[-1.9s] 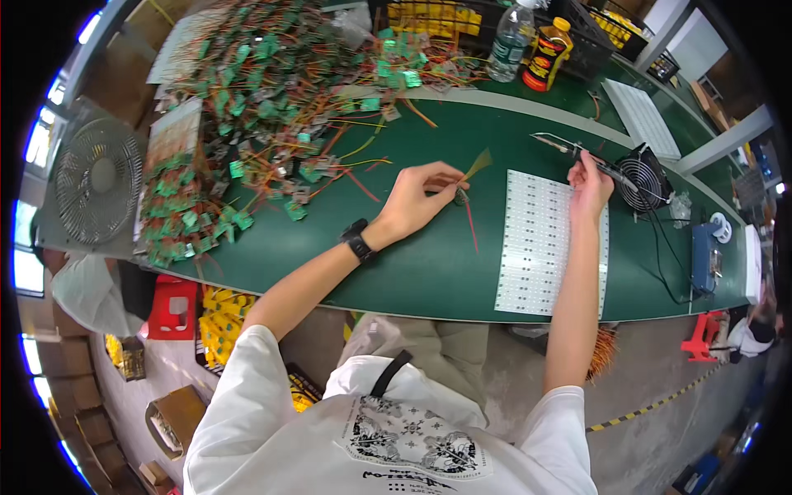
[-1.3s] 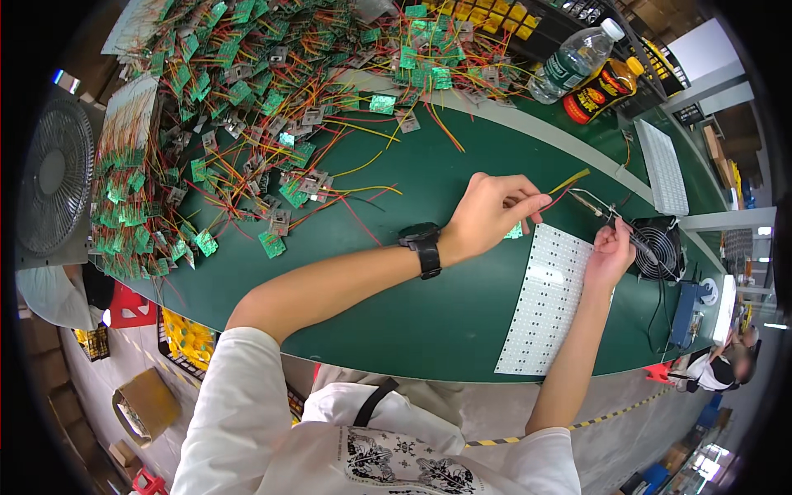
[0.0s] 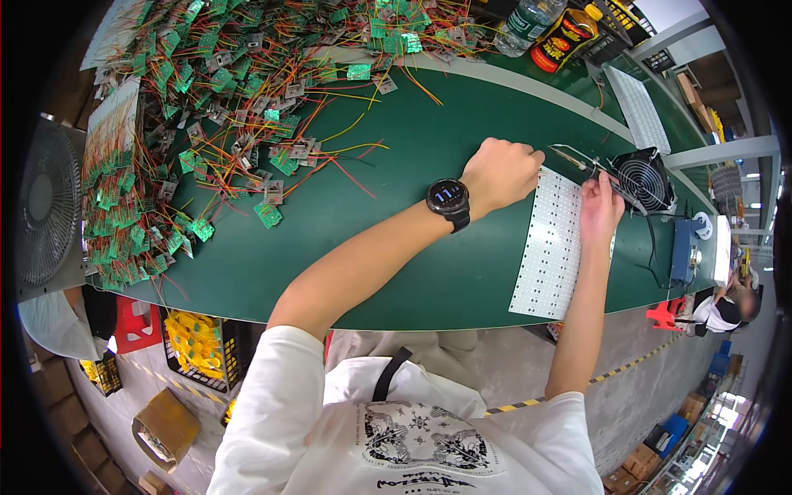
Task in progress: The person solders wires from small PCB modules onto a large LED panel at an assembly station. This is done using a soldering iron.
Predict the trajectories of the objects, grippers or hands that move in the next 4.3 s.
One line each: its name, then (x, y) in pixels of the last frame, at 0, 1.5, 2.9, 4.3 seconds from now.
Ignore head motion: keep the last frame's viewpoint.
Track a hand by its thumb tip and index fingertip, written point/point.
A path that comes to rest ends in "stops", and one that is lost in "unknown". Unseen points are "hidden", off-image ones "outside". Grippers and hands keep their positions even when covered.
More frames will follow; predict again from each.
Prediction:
soldering iron: (600, 174) (597, 187) (608, 189) (599, 191)
left hand: (534, 170)/(528, 167) (525, 164)/(523, 159) (549, 146)/(525, 155) (528, 174)/(524, 172)
right hand: (604, 173)/(600, 169) (599, 187)/(596, 180) (612, 189)/(608, 183) (600, 188)/(597, 181)

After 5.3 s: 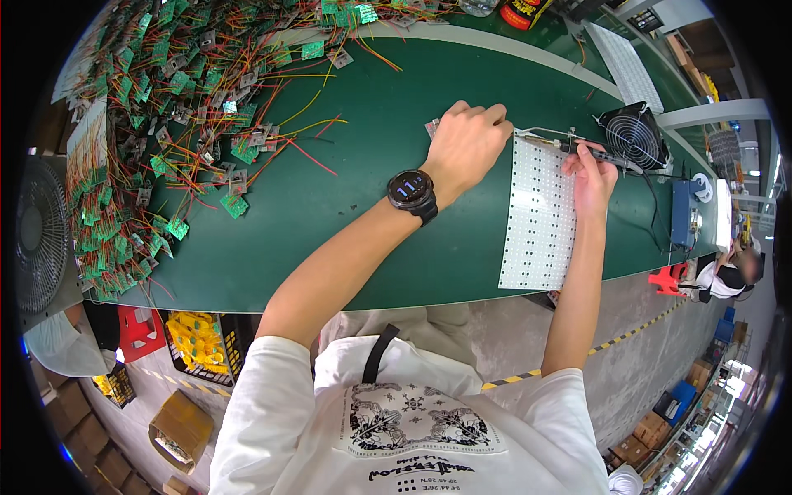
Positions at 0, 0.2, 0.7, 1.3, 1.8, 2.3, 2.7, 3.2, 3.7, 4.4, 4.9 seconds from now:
small PCB module with red and yellow wires: hidden hidden hidden (262, 139) (294, 178) (474, 179) hidden hidden hidden hidden hidden
left hand: (501, 135)/(496, 135) (502, 135)/(497, 135) (503, 136)/(501, 128) (255, 146)/(261, 125) (288, 161)/(294, 155) (483, 157)/(483, 152) (508, 133)/(508, 129) (488, 146)/(489, 142) (498, 143)/(499, 138) (500, 136)/(497, 134) (499, 135)/(496, 133)

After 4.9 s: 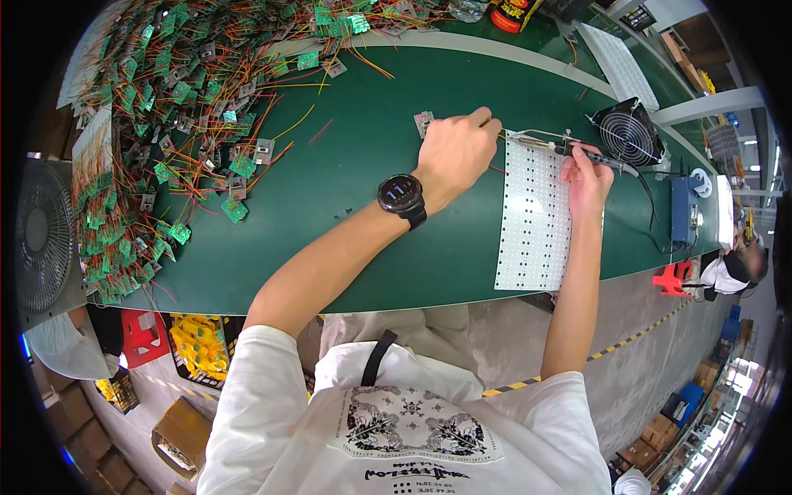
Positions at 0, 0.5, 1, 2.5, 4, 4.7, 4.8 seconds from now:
left hand: (491, 138)/(488, 136) (485, 141)/(483, 140) (489, 138)/(486, 137) (504, 144)/(494, 140) (490, 147)/(491, 143) (489, 148)/(489, 141) (491, 159)/(497, 140)

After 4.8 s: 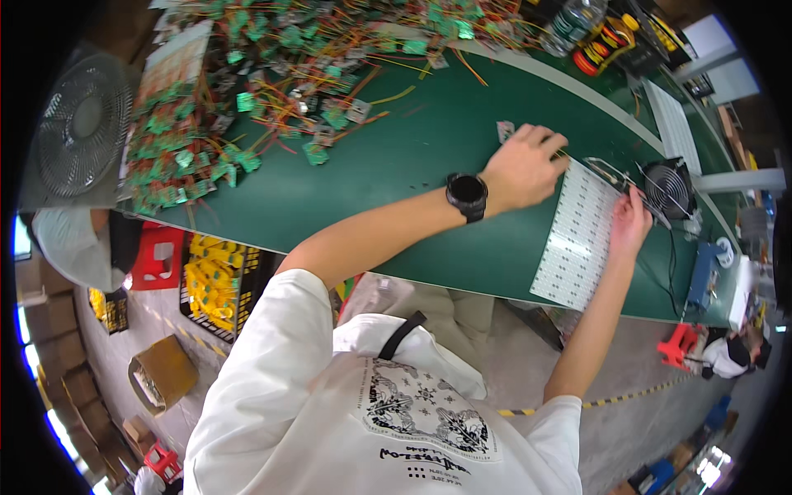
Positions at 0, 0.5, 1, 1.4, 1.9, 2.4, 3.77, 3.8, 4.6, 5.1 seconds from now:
small PCB module with red and yellow wires: (316, 152) (295, 163) (307, 188) (301, 180) (410, 173) hidden hidden hidden hidden hidden
left hand: (553, 177)/(562, 162) (317, 151)/(300, 146) (308, 194)/(302, 185) (301, 159)/(308, 169) (414, 146)/(421, 135) (561, 170)/(559, 173) (556, 172)/(553, 172) stops

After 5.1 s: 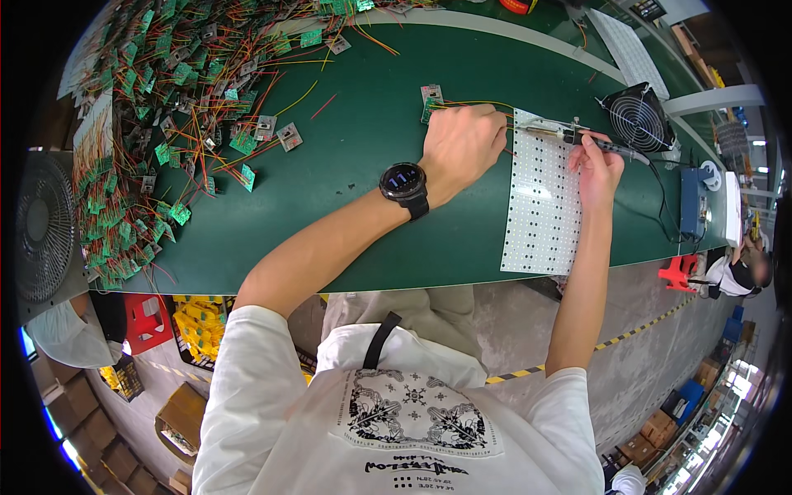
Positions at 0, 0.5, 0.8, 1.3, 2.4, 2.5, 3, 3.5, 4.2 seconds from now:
left hand: (498, 130)/(493, 129) (500, 129)/(495, 129) (506, 128)/(501, 126) (503, 128)/(498, 126) (522, 159)/(507, 154) (522, 154)/(506, 149) (506, 134)/(499, 130) stops

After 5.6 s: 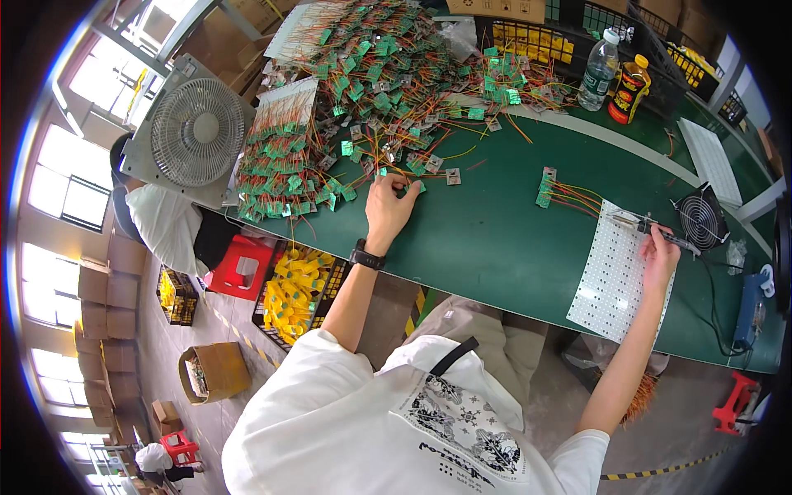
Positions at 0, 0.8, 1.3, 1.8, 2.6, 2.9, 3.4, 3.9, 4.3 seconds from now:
small PCB module with red and yellow wires: (398, 187) (513, 236) (578, 210) hidden hidden hidden hidden hidden hidden
left hand: (416, 184)/(399, 184) (515, 221)/(515, 222) (594, 196)/(596, 192) (597, 218)/(597, 212) (584, 219)/(580, 218) (583, 219)/(579, 218) (583, 218)/(580, 217) stops

